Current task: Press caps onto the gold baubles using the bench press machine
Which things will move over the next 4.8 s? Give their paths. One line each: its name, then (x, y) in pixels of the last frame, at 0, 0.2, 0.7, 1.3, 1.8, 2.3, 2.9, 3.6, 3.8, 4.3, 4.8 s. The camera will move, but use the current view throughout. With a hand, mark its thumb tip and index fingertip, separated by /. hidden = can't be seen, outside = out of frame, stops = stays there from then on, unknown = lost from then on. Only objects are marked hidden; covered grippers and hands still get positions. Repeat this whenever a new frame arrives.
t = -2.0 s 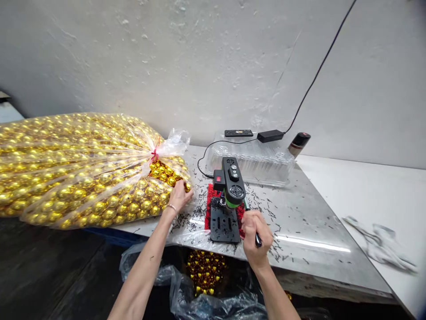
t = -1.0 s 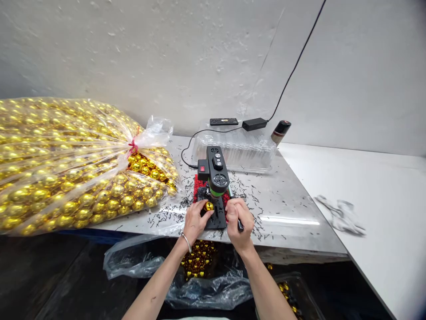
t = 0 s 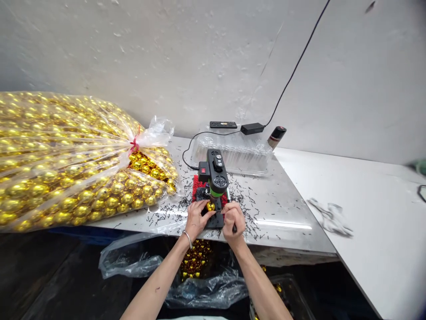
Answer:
press lever with black handle: (234, 228) (242, 215) (239, 220) (238, 220) (238, 221) (238, 223) (238, 223) (228, 227) (241, 218) stops
gold bauble: hidden hidden hidden (181, 197) (207, 207) (209, 206) (211, 207) (210, 207) (210, 206) hidden hidden
left hand: (214, 209)/(211, 201) (213, 216)/(210, 206) (179, 186)/(181, 187) (186, 198)/(185, 189) (210, 210)/(209, 202) (211, 210)/(210, 201) (212, 211)/(210, 202) (213, 211)/(211, 202) (213, 210)/(210, 202) (180, 198)/(182, 189) (176, 184)/(176, 179)
right hand: (230, 212)/(224, 222) (235, 198)/(230, 211) (232, 203)/(227, 216) (231, 205)/(226, 216) (231, 206)/(226, 217) (230, 207)/(226, 219) (230, 209)/(226, 219) (225, 217)/(219, 223) (233, 202)/(228, 213) (232, 201)/(228, 216) (230, 205)/(226, 216)

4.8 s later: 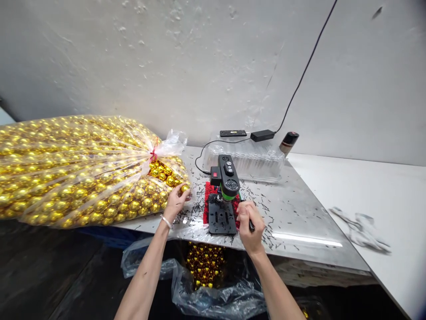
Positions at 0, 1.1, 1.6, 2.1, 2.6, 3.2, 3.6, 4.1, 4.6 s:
press lever with black handle: (251, 225) (256, 213) (252, 221) (245, 232) (253, 220) (251, 224) stops
gold bauble: (184, 189) (215, 206) (222, 212) (223, 212) (221, 212) hidden hidden hidden hidden
gold bauble: hidden hidden hidden hidden hidden hidden hidden (183, 186) (211, 207)
left hand: (189, 190)/(189, 185) (218, 207)/(212, 202) (224, 218)/(222, 208) (224, 216)/(222, 208) (223, 216)/(220, 208) (185, 192)/(188, 187) (191, 186)/(189, 184) (190, 184)/(187, 184) (214, 206)/(212, 201)
right hand: (242, 209)/(238, 220) (246, 195)/(244, 211) (243, 206)/(239, 216) (241, 220)/(234, 227) (245, 205)/(241, 217) (243, 207)/(238, 220) stops

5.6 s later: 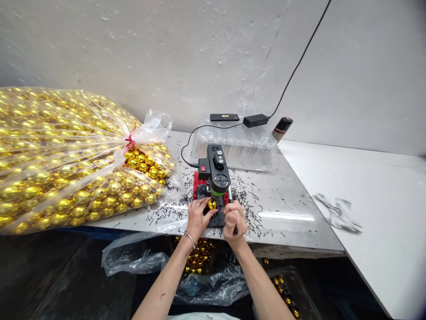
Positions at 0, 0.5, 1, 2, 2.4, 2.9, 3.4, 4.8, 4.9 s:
press lever with black handle: (235, 228) (245, 218) (243, 221) (244, 219) (244, 220) (243, 223) (235, 228) (242, 221) (241, 221)
gold bauble: hidden hidden hidden (203, 200) (210, 205) (212, 204) (212, 204) hidden hidden
left hand: (215, 207)/(212, 199) (213, 208)/(210, 199) (173, 190)/(173, 181) (207, 201)/(204, 196) (213, 208)/(211, 200) (213, 207)/(213, 199) (214, 208)/(212, 199) (177, 183)/(175, 179) (179, 183)/(176, 177)
right hand: (231, 215)/(225, 223) (236, 201)/(232, 215) (234, 204)/(229, 216) (236, 202)/(231, 216) (236, 203)/(230, 216) (236, 206)/(230, 219) (231, 216)/(224, 222) (235, 204)/(230, 218) (235, 204)/(229, 218)

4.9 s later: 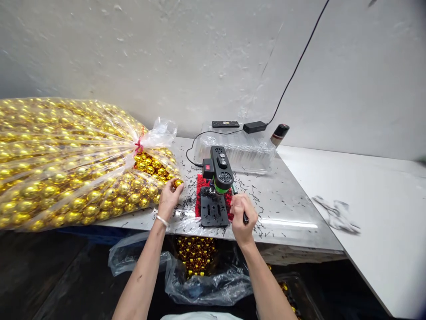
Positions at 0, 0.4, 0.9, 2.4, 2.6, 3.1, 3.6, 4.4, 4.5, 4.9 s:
press lever with black handle: (244, 217) (245, 217) (245, 220) (250, 210) (250, 213) (245, 217) (246, 218) (243, 221) (240, 223) (238, 224)
gold bauble: (177, 183) (204, 200) (214, 204) (214, 205) (214, 237) hidden hidden hidden hidden hidden
gold bauble: hidden hidden hidden hidden hidden hidden (191, 193) (215, 205) stops
left hand: (184, 184)/(181, 180) (209, 202)/(206, 196) (215, 208)/(213, 200) (217, 209)/(214, 200) (216, 241)/(217, 226) (177, 182)/(181, 179) (190, 192)/(191, 190) (216, 208)/(214, 200) stops
right hand: (238, 201)/(233, 214) (238, 203)/(232, 215) (238, 204)/(232, 216) (241, 194)/(236, 207) (239, 195)/(236, 210) (238, 200)/(234, 214) (238, 202)/(233, 215) (236, 207)/(230, 216) (235, 210)/(228, 217) (235, 214)/(228, 221)

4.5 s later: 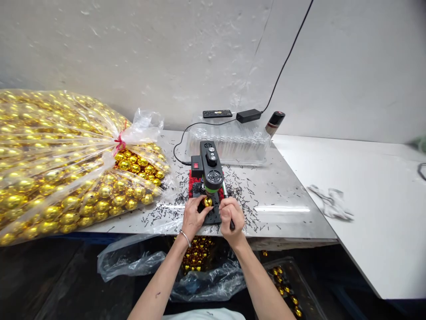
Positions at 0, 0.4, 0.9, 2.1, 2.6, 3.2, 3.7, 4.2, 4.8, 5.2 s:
press lever with black handle: (232, 223) (230, 224) (239, 215) (236, 220) (236, 219) (235, 220) (230, 224) (232, 224) (237, 215) (237, 217)
gold bauble: hidden hidden hidden (160, 175) (189, 198) (207, 203) (207, 201) (207, 204) (191, 261) hidden
left hand: (209, 205)/(207, 197) (209, 205)/(207, 198) (209, 205)/(206, 197) (172, 174)/(169, 169) (194, 196)/(191, 188) (210, 204)/(208, 197) (210, 205)/(208, 197) (211, 204)/(209, 196) (181, 205)/(182, 195) (174, 187)/(175, 184)
right hand: (226, 210)/(219, 217) (226, 213)/(220, 220) (232, 198)/(225, 210) (228, 201)/(223, 214) (228, 202)/(223, 215) (228, 203)/(222, 215) (225, 212)/(220, 220) (227, 209)/(221, 218) (229, 198)/(223, 212) (229, 199)/(223, 213)

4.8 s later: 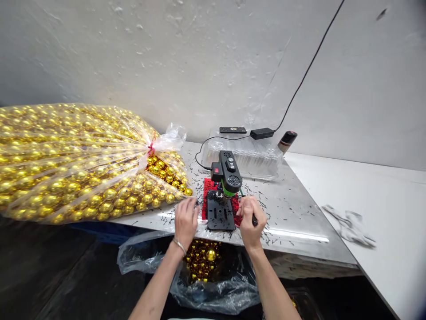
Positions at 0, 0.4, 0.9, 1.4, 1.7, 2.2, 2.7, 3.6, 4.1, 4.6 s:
press lever with black handle: (254, 219) (254, 220) (253, 222) (252, 222) (253, 222) (251, 224) (245, 229) (254, 220) (253, 221) (258, 216)
gold bauble: (188, 191) (190, 188) (204, 206) (217, 207) (221, 208) (223, 207) (224, 206) (217, 251) hidden hidden
gold bauble: hidden hidden hidden hidden hidden hidden hidden hidden (183, 185) (213, 206)
left hand: (198, 208)/(199, 199) (191, 192)/(192, 189) (202, 203)/(203, 198) (219, 210)/(216, 203) (221, 212)/(220, 203) (224, 212)/(222, 205) (225, 213)/(222, 206) (196, 202)/(196, 195) (190, 185)/(187, 182) (217, 207)/(212, 201)
right hand: (247, 202)/(240, 215) (246, 203)/(240, 216) (246, 206)/(240, 217) (246, 207)/(240, 216) (245, 207)/(240, 218) (243, 210)/(239, 219) (243, 218)/(235, 224) (246, 203)/(240, 214) (245, 205)/(240, 216) (250, 198)/(244, 213)

